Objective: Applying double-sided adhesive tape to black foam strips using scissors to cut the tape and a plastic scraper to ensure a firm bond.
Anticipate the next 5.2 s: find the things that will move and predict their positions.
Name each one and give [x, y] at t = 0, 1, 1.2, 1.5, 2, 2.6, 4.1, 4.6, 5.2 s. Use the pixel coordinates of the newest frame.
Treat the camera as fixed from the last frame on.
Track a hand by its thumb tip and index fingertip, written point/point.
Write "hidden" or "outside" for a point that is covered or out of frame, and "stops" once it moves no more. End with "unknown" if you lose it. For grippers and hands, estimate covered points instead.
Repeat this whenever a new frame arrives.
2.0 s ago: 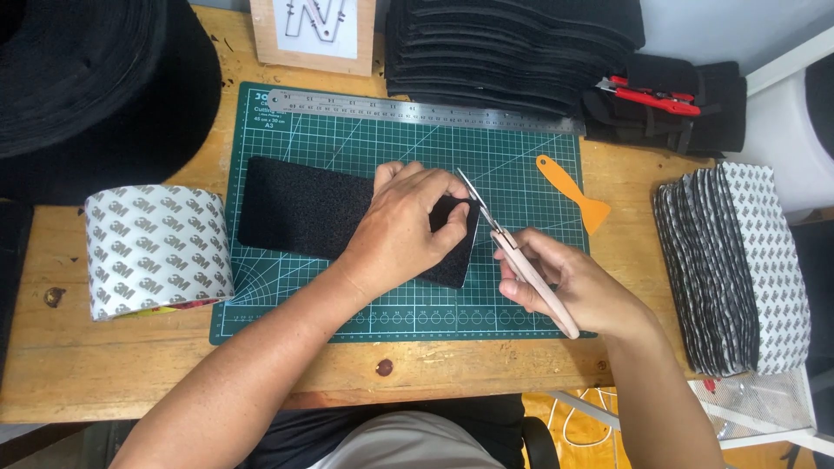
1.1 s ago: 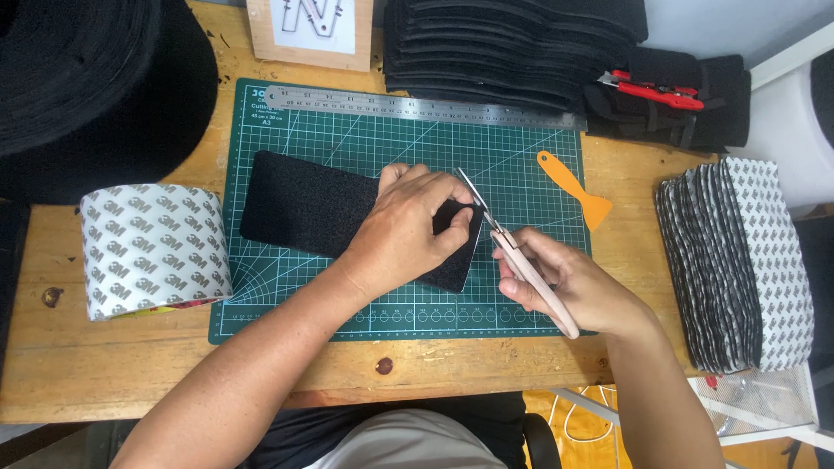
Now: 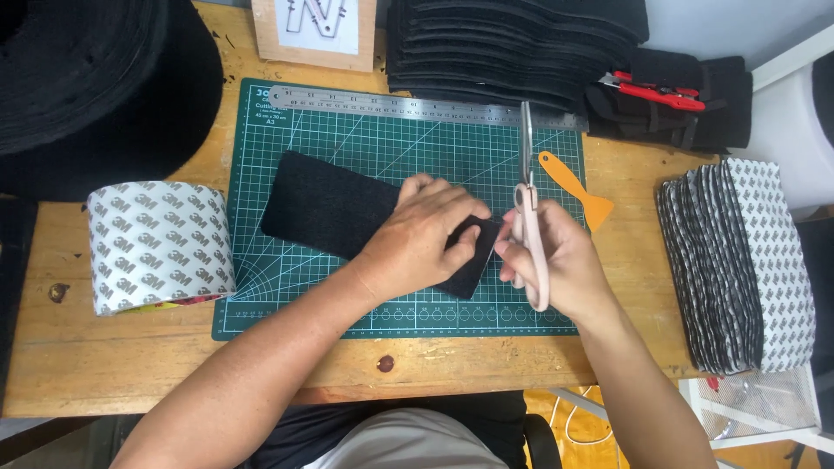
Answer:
pink-handled scissors: [528, 206] [522, 195] [516, 208] [512, 217] [513, 219] [522, 222] [644, 204] [625, 221] [635, 216]
left hand: [477, 231]/[487, 222] [478, 218]/[473, 180] [475, 220]/[474, 190] [477, 232]/[472, 216] [478, 217]/[484, 214] [477, 218]/[482, 216] [474, 205]/[476, 210] [486, 232]/[497, 225] [476, 216]/[487, 215]
right hand: [501, 252]/[506, 223] [507, 212]/[544, 175] [533, 227]/[538, 181] [530, 227]/[529, 189] [533, 221]/[531, 188] [547, 224]/[539, 189] [606, 226]/[645, 236] [620, 254]/[637, 241] [487, 229]/[486, 208]

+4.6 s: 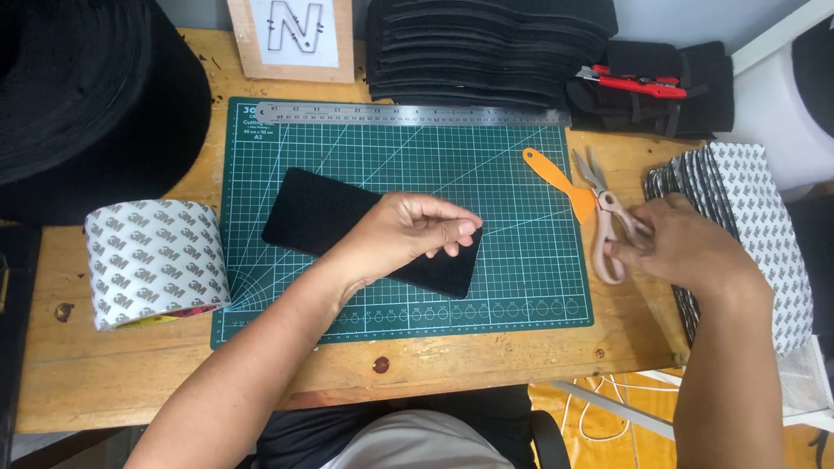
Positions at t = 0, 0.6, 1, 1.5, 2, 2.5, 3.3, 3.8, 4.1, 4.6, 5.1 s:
black foam strip with tape backing: [362, 228] [362, 228] [362, 228] [362, 228] [362, 228] [378, 236] [388, 228] [404, 195] [401, 199] [397, 211] [405, 245]
left hand: [468, 231]/[480, 224] [458, 217]/[470, 215] [466, 222]/[479, 218] [484, 260]/[494, 258] [236, 405]/[255, 435] outside/[283, 458] [401, 384]/[396, 383] [356, 324]/[358, 294] [371, 318]/[357, 277] [403, 268]/[394, 216] [400, 268]/[395, 251]
right hand: [607, 245]/[625, 231] [468, 228]/[464, 208] [478, 224]/[473, 219] [490, 257]/[486, 236] [492, 216]/[487, 209] [465, 242]/[466, 212] [455, 259]/[465, 226] [470, 254]/[463, 246] [452, 263]/[457, 226] [535, 188]/[544, 163] [566, 200]/[571, 194]

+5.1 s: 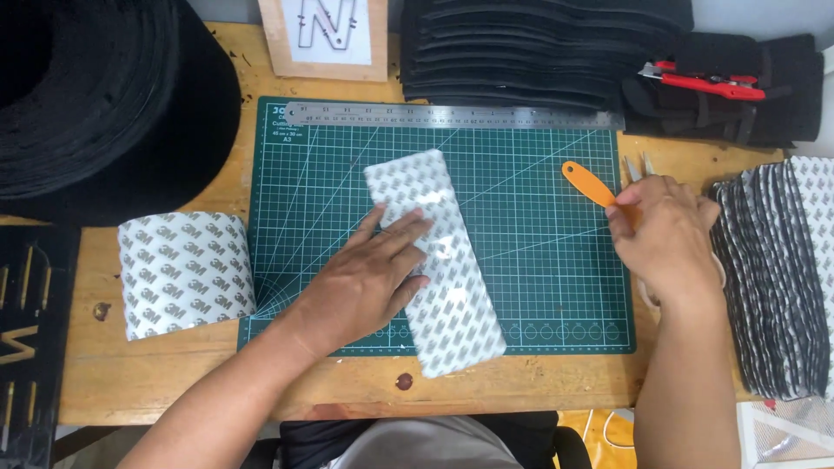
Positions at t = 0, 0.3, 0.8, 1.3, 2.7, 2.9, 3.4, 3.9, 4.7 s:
black foam strip with tape backing: [435, 261] [433, 269] [429, 272] [425, 274] [421, 273] [420, 274] [420, 259] [416, 256] [411, 238]
orange plastic scraper: [599, 193] [602, 189] [608, 182] [530, 179] [444, 320] [448, 353] [416, 227] [414, 311] [444, 314]
left hand: [429, 285]/[424, 264] [430, 278]/[426, 222] [423, 268]/[414, 216] [383, 234]/[403, 193] [381, 235]/[407, 199] [386, 235]/[407, 201] [369, 215]/[387, 158] [384, 221]/[397, 168] [407, 205]/[397, 169]
right hand: [615, 213]/[621, 207] [604, 204]/[623, 191] [617, 207]/[620, 182] [516, 191]/[530, 175] [465, 326]/[432, 308] [466, 348]/[435, 337] [433, 226]/[410, 219] [443, 310]/[416, 313] [448, 300]/[428, 284]

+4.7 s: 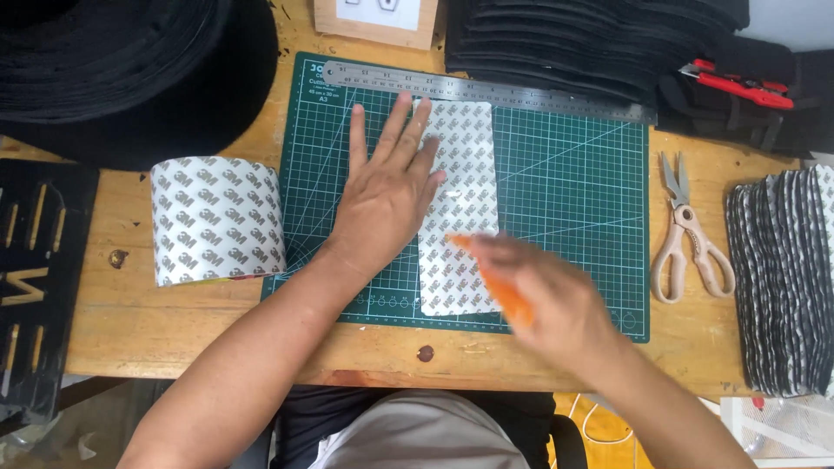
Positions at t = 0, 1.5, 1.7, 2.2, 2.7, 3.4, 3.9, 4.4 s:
orange plastic scraper: [495, 280] [470, 361] [511, 325] [505, 199] [527, 95] [495, 121] [500, 69] [483, 83]
left hand: [448, 175]/[439, 139] [453, 212]/[440, 166] [453, 213]/[443, 164] [452, 242]/[448, 197] [449, 243]/[444, 205] [480, 266]/[472, 213] stops
right hand: [485, 272]/[480, 249] [473, 370]/[455, 329] [497, 326]/[493, 306] [498, 207]/[500, 214] [520, 98]/[519, 100] [493, 161]/[490, 157] [493, 107]/[496, 106] [471, 123]/[474, 124]

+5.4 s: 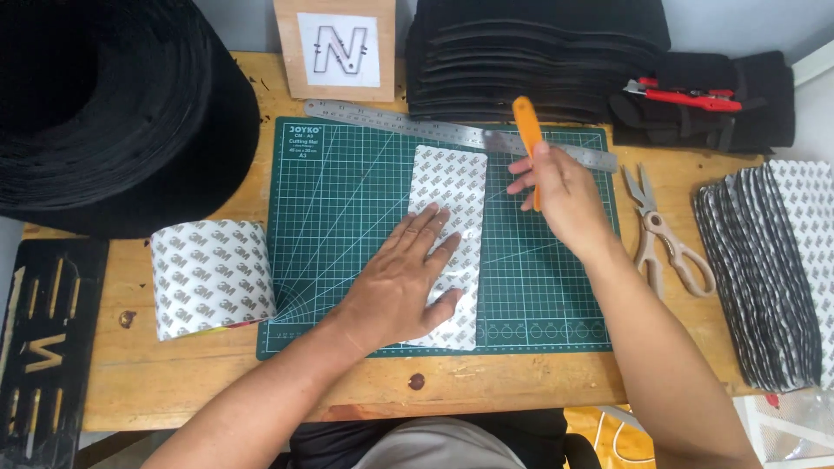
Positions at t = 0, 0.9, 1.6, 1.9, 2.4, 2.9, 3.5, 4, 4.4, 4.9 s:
black foam strip with tape backing: [444, 246] [434, 224] [435, 229] [434, 230] [428, 227] [430, 226] [429, 226] [429, 226] [428, 223] [425, 220]
orange plastic scraper: [532, 146] [528, 174] [543, 157] [510, 183] [495, 222] [503, 228] [505, 236] [505, 241] [524, 224] [500, 243]
left hand: [458, 296]/[455, 242] [436, 235]/[445, 189] [457, 264]/[452, 228] [427, 242]/[439, 213] [450, 192]/[443, 166] [463, 199]/[443, 165] [458, 200]/[442, 166] [460, 199]/[444, 167] [453, 202]/[447, 177] [451, 200]/[450, 177]
right hand: [540, 143]/[513, 172] [490, 213]/[511, 224] [545, 157]/[526, 180] [491, 186]/[489, 178] [498, 222]/[475, 222] [508, 228]/[483, 228] [515, 234]/[485, 233] [516, 236]/[485, 236] [526, 224]/[498, 218] [507, 230]/[476, 231]

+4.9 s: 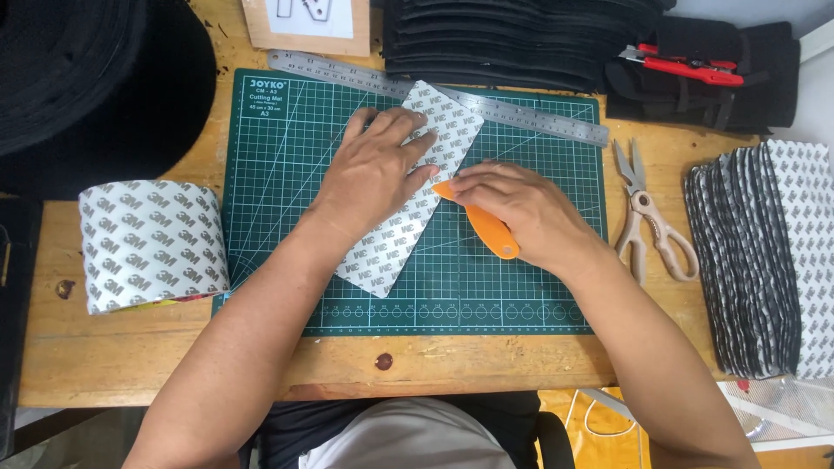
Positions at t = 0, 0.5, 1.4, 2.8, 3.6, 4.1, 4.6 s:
black foam strip with tape backing: [401, 190] [402, 190] [402, 190] [402, 184] [417, 186] [418, 179] [401, 185]
orange plastic scraper: [480, 218] [480, 223] [485, 220] [562, 127] [597, 117] [600, 120] [500, 179]
left hand: [430, 169]/[431, 144] [433, 167]/[433, 144] [435, 178]/[432, 141] [432, 181]/[434, 136] [443, 220]/[460, 134] [431, 196]/[460, 139] [435, 193]/[457, 152]
right hand: [488, 203]/[454, 203] [497, 211]/[457, 211] [489, 208]/[465, 209] [531, 141]/[518, 133] [567, 122]/[559, 111] [560, 127]/[555, 118] [487, 184]/[483, 166]

